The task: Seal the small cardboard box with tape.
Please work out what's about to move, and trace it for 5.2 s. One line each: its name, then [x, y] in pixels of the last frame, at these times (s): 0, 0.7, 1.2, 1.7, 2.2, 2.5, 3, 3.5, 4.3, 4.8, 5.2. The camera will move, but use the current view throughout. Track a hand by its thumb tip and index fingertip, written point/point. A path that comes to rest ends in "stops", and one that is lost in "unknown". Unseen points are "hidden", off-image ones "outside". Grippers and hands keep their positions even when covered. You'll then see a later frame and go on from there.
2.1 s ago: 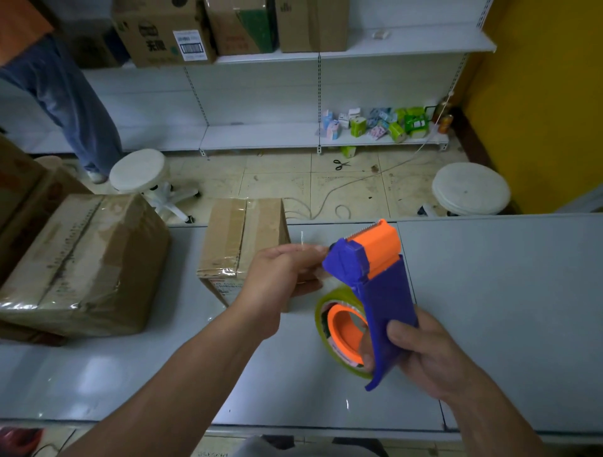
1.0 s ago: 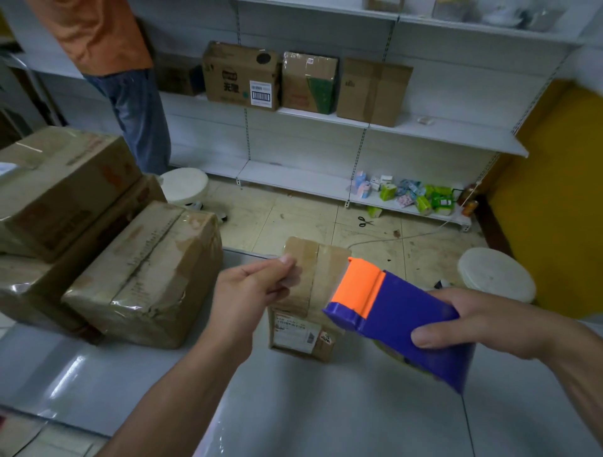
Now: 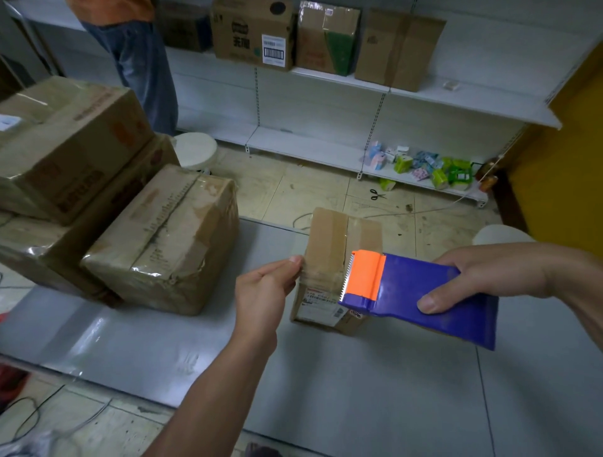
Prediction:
blue and orange tape dispenser: [419, 296] [418, 302] [415, 298] [416, 300] [411, 298] [410, 302] [449, 314] [442, 315] [492, 329] [410, 347] [422, 348]
left hand: [296, 259]/[300, 258] [289, 270]/[292, 267] [293, 280]/[285, 270] [296, 246]/[319, 244] [296, 210]/[289, 189] [334, 230]/[330, 210] [344, 236]/[339, 209] [352, 241]/[341, 209] [350, 240]/[341, 210] [352, 241]/[341, 209] [355, 228]/[348, 205]
right hand: [422, 308]/[419, 308] [426, 316]/[417, 311] [419, 313]/[415, 309] [420, 316]/[418, 313] [418, 315]/[412, 311] [418, 318]/[412, 313] [473, 326]/[456, 324] [472, 335]/[452, 330] [481, 338]/[506, 333] [417, 388]/[436, 363] [435, 336]/[441, 317]

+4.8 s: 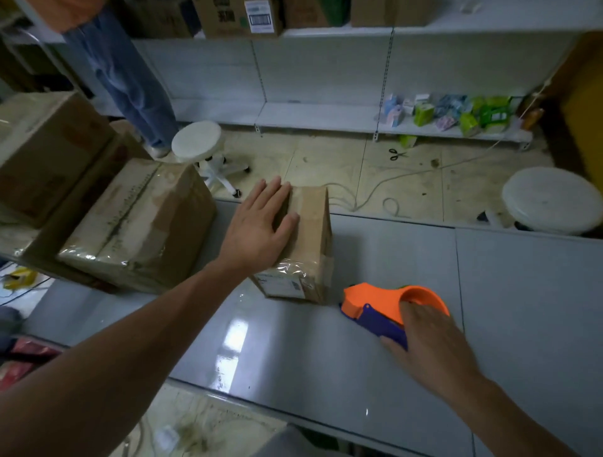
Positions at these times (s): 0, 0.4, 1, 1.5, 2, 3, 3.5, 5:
small taped cardboard box: [294, 243] [294, 243] [294, 243] [294, 243] [294, 243] [294, 243] [294, 243] [220, 204]
left hand: [295, 210]/[286, 178] [278, 197]/[283, 173] [294, 266]/[292, 233] [284, 261]/[296, 238] [239, 234]/[243, 210] [264, 291]/[235, 224] [248, 290]/[257, 235] [186, 212]/[196, 193]
right hand: [388, 352]/[407, 327] [377, 300]/[395, 279] [300, 244]/[306, 220] [294, 263]/[296, 226] [313, 252]/[326, 228] [283, 300]/[297, 242] [293, 299]/[296, 242] [237, 199]/[243, 170]

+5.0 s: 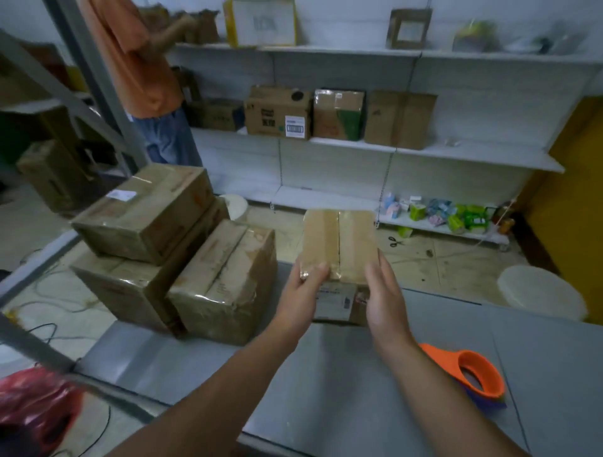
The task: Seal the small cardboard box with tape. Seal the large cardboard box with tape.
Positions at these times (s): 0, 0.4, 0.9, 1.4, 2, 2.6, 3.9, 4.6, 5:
small taped cardboard box: [339, 262] [239, 216] [187, 89] [150, 114] [162, 174] [152, 167] stops
left hand: [328, 264]/[324, 251] [206, 186]/[206, 173] [112, 97]/[67, 44] [71, 151]/[40, 89] [91, 175]/[111, 136] [283, 135]/[298, 129] outside outside outside
right hand: [368, 259]/[366, 240] [237, 188]/[244, 171] [158, 100]/[186, 58] [107, 142]/[159, 100] [126, 193]/[152, 187] [339, 195]/[360, 190] unknown

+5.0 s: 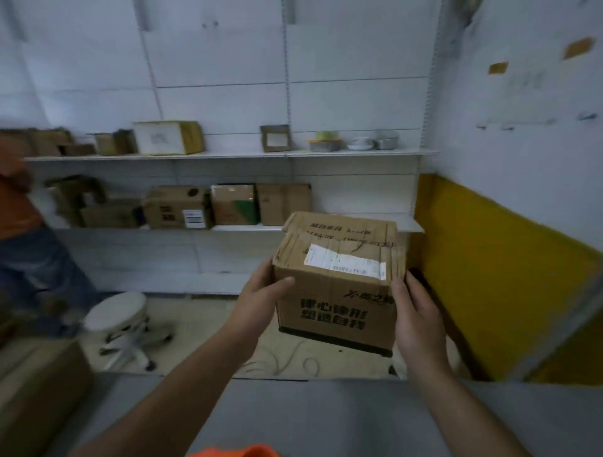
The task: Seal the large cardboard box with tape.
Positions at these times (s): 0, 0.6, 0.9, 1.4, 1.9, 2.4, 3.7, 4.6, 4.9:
blue and orange tape dispenser: [240, 452] [240, 452] [240, 452] outside outside outside outside stops
large printed cardboard box with white label: [339, 283] [143, 357] [141, 381] [149, 379] [149, 379] [149, 379] [184, 433] [181, 445] [181, 445]
left hand: [290, 279]/[294, 256] [74, 379]/[83, 345] [72, 403]/[79, 374] [133, 390]/[144, 364] [132, 395]/[146, 374] [138, 426]/[151, 387] [143, 388]/[143, 346] [182, 395]/[183, 376] [187, 394]/[187, 377]
right hand: [398, 276]/[392, 260] [176, 364]/[168, 345] [173, 374]/[178, 357] outside outside outside [237, 391]/[254, 356] [197, 397]/[224, 364] [205, 389]/[228, 359]

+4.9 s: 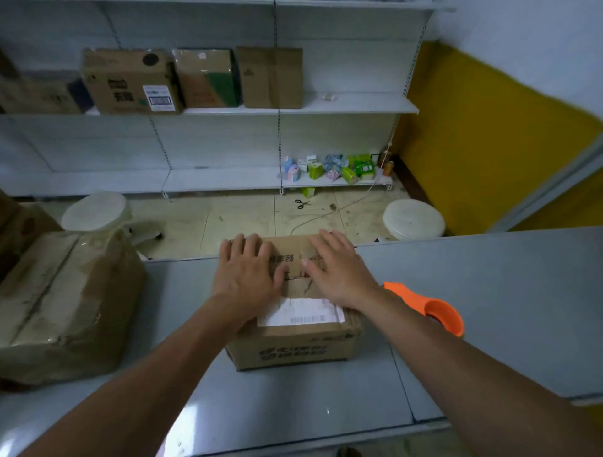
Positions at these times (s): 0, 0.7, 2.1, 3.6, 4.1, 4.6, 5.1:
blue and orange tape dispenser: [426, 309] [424, 313] [464, 284] [339, 213] [252, 231] [253, 240] [306, 253]
left hand: [287, 262]/[270, 250] [353, 254]/[341, 232] [419, 250]/[419, 260] [293, 201]/[298, 199] [219, 220]/[226, 219] [192, 215]/[196, 218] [202, 256]/[208, 260]
right hand: [304, 255]/[311, 230] [407, 323]/[425, 323] [507, 291]/[438, 282] [371, 209]/[326, 224] [280, 228]/[262, 253] [266, 233]/[266, 252] [310, 244]/[317, 257]

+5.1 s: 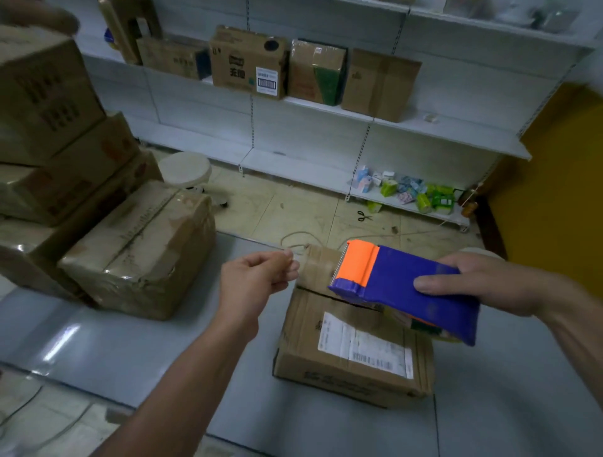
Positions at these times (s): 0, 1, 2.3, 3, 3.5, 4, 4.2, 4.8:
blue and orange tape dispenser: [403, 292] [375, 295] [387, 294] [528, 292] [426, 244] [355, 244] [358, 258] [381, 276]
left hand: [289, 253]/[292, 258] [271, 286]/[273, 288] [318, 349]/[335, 253] [354, 330]/[340, 244] [336, 230]/[380, 262] [276, 221]/[321, 245] [272, 227]/[290, 240] [271, 241]/[276, 257]
right hand: [420, 289]/[409, 298] [364, 282]/[378, 296] [383, 284]/[387, 298] outside/[512, 301] [487, 233]/[443, 261] [373, 220]/[360, 258] [385, 240]/[367, 269] [406, 270]/[390, 293]

